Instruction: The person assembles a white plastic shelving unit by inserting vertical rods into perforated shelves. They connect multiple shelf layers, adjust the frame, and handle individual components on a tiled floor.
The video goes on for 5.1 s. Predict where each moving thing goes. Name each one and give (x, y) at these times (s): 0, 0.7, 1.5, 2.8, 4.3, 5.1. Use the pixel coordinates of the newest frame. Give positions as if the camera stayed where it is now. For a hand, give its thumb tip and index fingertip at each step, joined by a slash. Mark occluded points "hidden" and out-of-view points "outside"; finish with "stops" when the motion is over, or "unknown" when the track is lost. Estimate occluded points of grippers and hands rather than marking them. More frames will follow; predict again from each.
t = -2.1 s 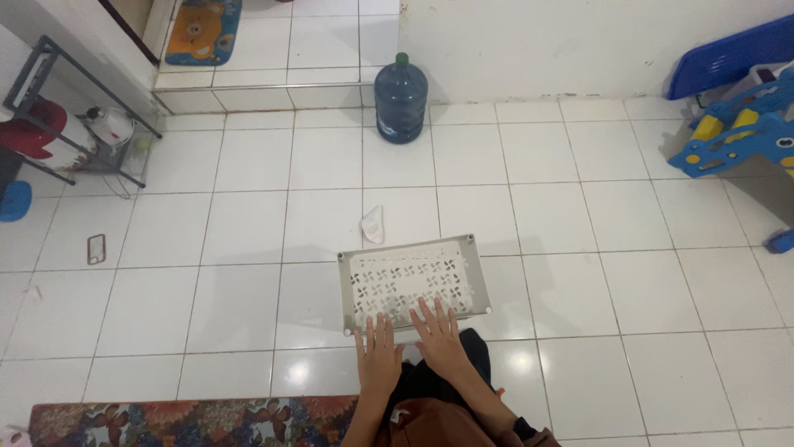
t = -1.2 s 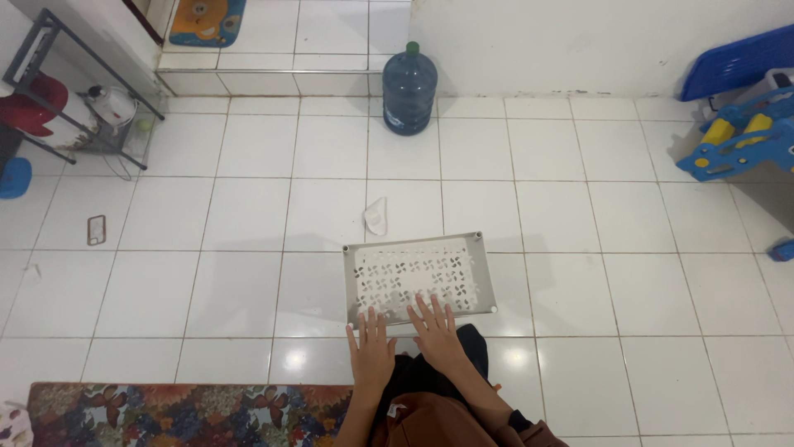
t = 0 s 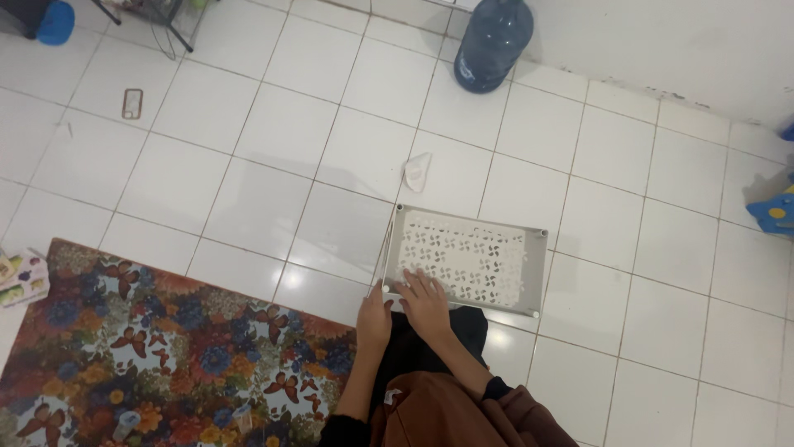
white plastic shelving unit: (465, 261) (465, 261) (459, 260) (449, 249) (458, 236) (428, 231)
left hand: (391, 298)/(380, 275) (381, 286)/(382, 274) (380, 286)/(379, 275) (435, 284)/(441, 256) (453, 264)/(431, 244) (438, 267)/(426, 228)
right hand: (403, 298)/(396, 281) (405, 302)/(396, 285) (447, 303)/(447, 290) (485, 293)/(490, 284) (487, 275)/(488, 272) (519, 251)/(525, 252)

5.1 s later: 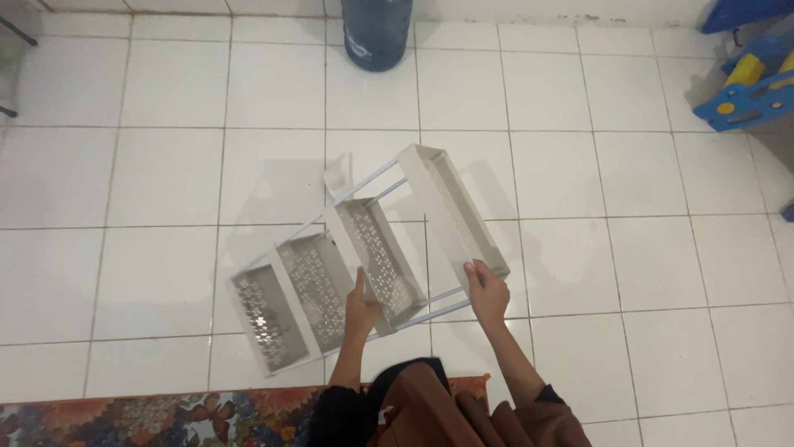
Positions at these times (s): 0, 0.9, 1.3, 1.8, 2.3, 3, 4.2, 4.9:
white plastic shelving unit: (366, 261) (321, 277) (322, 279) (323, 289) (323, 289) (316, 288) (311, 295) (310, 300)
left hand: (386, 302)/(360, 261) (379, 309)/(372, 284) (386, 314)/(371, 289) (403, 360)/(378, 330) (410, 383)/(392, 352) (437, 328)/(429, 327) (446, 342)/(436, 344) (439, 339)/(431, 347)
right hand: (467, 263)/(474, 260) (455, 295)/(462, 297) (448, 301)/(463, 282) (415, 347)/(413, 316) (431, 362)/(426, 335) (441, 328)/(449, 314) (448, 316)/(445, 321) (450, 312)/(451, 320)

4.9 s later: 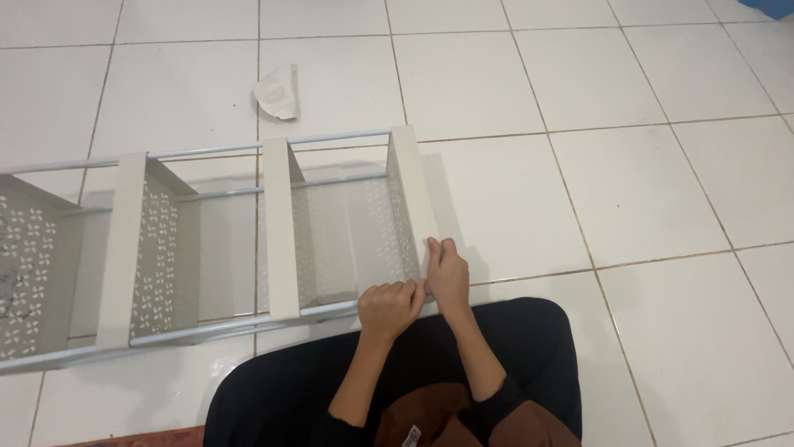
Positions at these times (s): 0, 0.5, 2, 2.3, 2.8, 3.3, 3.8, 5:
white plastic shelving unit: (208, 246) (206, 225) (255, 169) (251, 171) (260, 187) (258, 191) (247, 192) (305, 164)
left hand: (419, 280)/(408, 298) (389, 310)/(379, 323) (266, 344)/(283, 309) (353, 308)/(343, 275) (393, 319)/(387, 301) (373, 324)/(372, 315) (376, 330)/(374, 313) (279, 302)/(296, 297)
right hand: (432, 240)/(437, 259) (421, 280)/(417, 283) (364, 311)/(366, 312) (413, 297)/(385, 267) (394, 257)/(391, 259) (364, 236)/(361, 254) (354, 232)/(361, 256) (306, 346)/(312, 339)

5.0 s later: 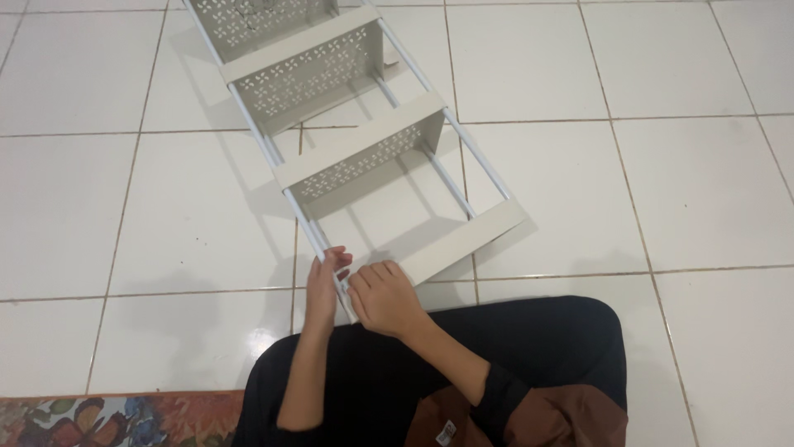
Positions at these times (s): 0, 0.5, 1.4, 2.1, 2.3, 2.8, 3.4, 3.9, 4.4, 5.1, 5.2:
white plastic shelving unit: (351, 124) (348, 123) (355, 132) (319, 147) (319, 147) (315, 152) (326, 148) (345, 138) (340, 138) (347, 141) (351, 143)
left hand: (324, 252)/(338, 249) (311, 218)/(325, 236) (306, 211)/(319, 234) (407, 253)/(401, 264) (411, 256)/(405, 265) (416, 261)/(409, 275) (400, 269)/(396, 253) (293, 223)/(303, 231) (297, 210)/(300, 234) stops
right hand: (350, 291)/(356, 285) (353, 277)/(357, 277) (428, 244)/(433, 233) (424, 221)/(423, 223) (420, 196)/(414, 209) (414, 191)/(418, 216) (429, 177)/(438, 191) (331, 294)/(342, 273) (343, 288)/(338, 284) (344, 298)/(343, 298) (343, 295)/(345, 298)

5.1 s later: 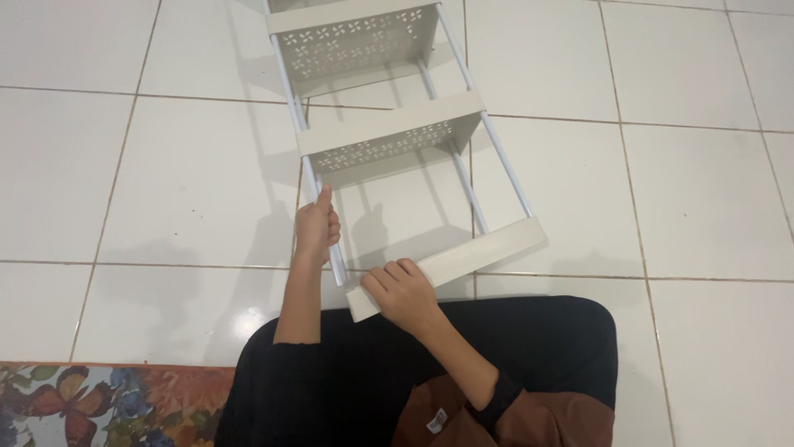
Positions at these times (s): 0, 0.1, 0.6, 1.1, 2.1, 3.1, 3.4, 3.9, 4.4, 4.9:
white plastic shelving unit: (387, 122) (391, 124) (396, 124) (386, 136) (351, 141) (343, 144) (347, 144) (345, 144) (348, 145) (353, 144)
left hand: (326, 186)/(324, 211) (329, 187)/(327, 213) (415, 258)/(390, 235) (386, 278)/(370, 257) (445, 277)/(437, 279) (467, 305)/(444, 265) (474, 307)/(444, 277) (465, 304)/(445, 277) (470, 302)/(446, 274) (448, 203)/(432, 198)
right hand: (372, 282)/(372, 282) (370, 279)/(372, 283) (491, 237)/(519, 206) (481, 281)/(498, 259) (439, 208)/(433, 226) (439, 202)/(435, 214) (445, 193)/(440, 210) (442, 187)/(438, 210) (442, 184)/(437, 211) (464, 279)/(465, 247)

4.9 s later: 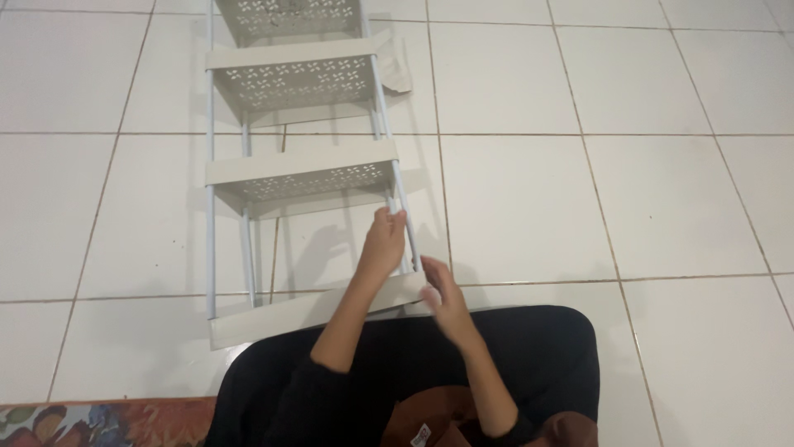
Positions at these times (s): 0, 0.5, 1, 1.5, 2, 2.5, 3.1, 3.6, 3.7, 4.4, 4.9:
white plastic shelving unit: (304, 161) (295, 156) (295, 154) (310, 164) (344, 142) (347, 142) (351, 139) (354, 140) (353, 140) (321, 142) (305, 140)
left hand: (401, 212)/(389, 208) (398, 183)/(394, 194) (399, 159)/(400, 184) (420, 161)/(423, 192) (363, 241)/(335, 217) (298, 237)/(295, 246) (300, 234)/(298, 242) (317, 276)/(299, 259) (368, 283)/(354, 263) (293, 297)/(275, 261) (335, 271)/(279, 285)
right hand: (420, 283)/(420, 252) (400, 279)/(388, 262) (411, 269)/(402, 257) (435, 276)/(429, 265) (477, 245)/(468, 217) (367, 296)/(350, 284) (368, 291)/(347, 280) (384, 285)/(364, 263) (389, 297)/(369, 262) (417, 299)/(389, 270) (395, 217)/(386, 215)

